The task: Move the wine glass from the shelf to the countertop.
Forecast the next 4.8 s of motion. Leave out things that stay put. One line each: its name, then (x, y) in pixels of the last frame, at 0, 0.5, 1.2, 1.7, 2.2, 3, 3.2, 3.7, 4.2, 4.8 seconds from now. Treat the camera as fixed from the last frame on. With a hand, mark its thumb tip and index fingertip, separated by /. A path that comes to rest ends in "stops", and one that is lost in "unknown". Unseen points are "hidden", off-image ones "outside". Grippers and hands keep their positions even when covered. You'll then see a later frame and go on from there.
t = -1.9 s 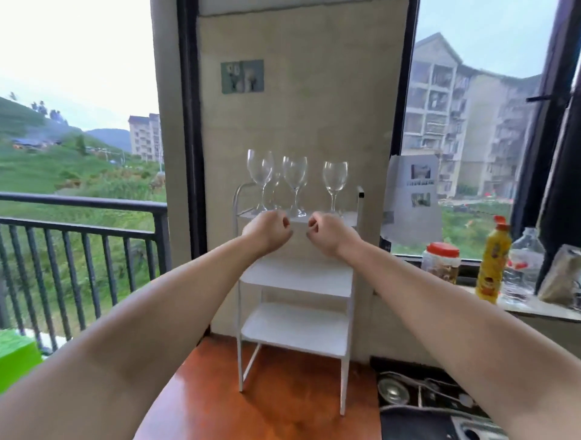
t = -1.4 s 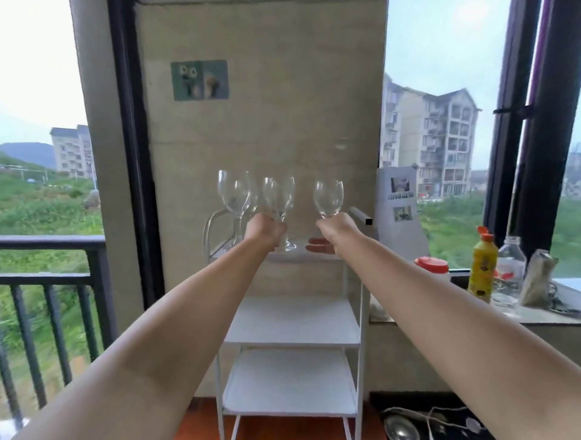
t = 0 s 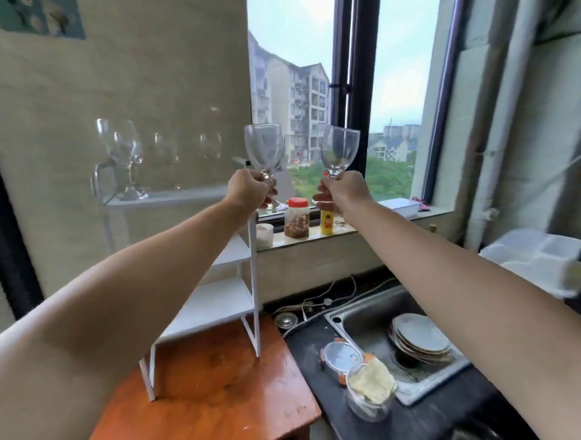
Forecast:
clear wine glass: (266, 161) (541, 319) outside hidden hidden outside outside outside outside outside
small clear wine glass: (338, 161) outside outside hidden hidden hidden hidden outside outside outside
left hand: (271, 180)/(273, 188) (538, 345)/(546, 360) outside unknown
right hand: (323, 181)/(319, 184) outside outside unknown

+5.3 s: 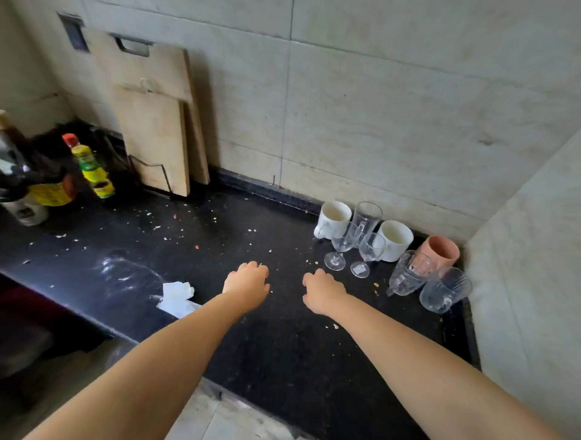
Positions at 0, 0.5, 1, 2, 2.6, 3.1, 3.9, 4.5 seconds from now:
left hand: (268, 280)/(265, 272) (24, 439)/(33, 420) unknown
right hand: (307, 293)/(307, 280) (127, 381)/(129, 360) unknown

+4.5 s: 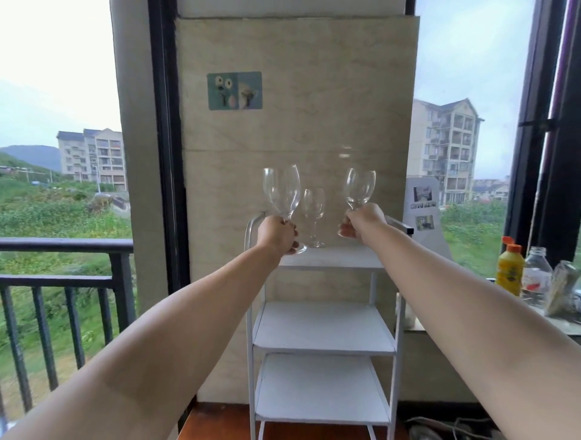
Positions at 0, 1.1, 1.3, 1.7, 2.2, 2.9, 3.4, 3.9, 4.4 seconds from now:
large clear wine glass: (283, 201) outside outside hidden hidden hidden hidden hidden hidden
small round wine glass: (359, 196) outside outside hidden hidden hidden hidden hidden hidden
left hand: (286, 226)/(295, 230) outside outside unknown
right hand: (350, 217)/(345, 214) outside outside unknown

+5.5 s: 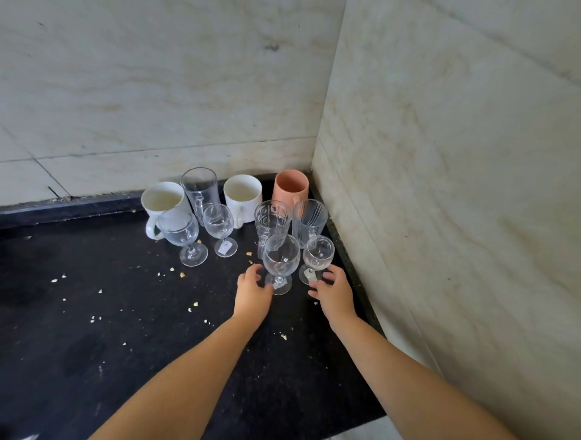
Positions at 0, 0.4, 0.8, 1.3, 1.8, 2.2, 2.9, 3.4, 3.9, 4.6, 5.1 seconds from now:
left hand: (271, 283)/(263, 266) (220, 307)/(220, 295) outside unknown
right hand: (316, 281)/(325, 265) (283, 333)/(283, 327) (139, 419)/(142, 405) unknown

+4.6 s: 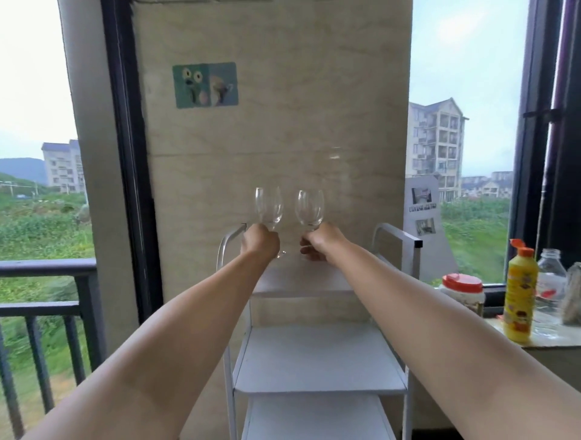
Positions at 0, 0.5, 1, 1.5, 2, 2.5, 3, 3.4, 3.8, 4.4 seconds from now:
slim clear wine glass: (269, 216) (301, 199) outside hidden hidden hidden hidden hidden hidden hidden
clear wine glass: (310, 218) (377, 192) outside hidden hidden hidden hidden hidden hidden hidden
left hand: (270, 240)/(273, 243) (307, 225)/(310, 236) outside unknown
right hand: (306, 238)/(302, 240) (365, 218)/(358, 227) outside unknown

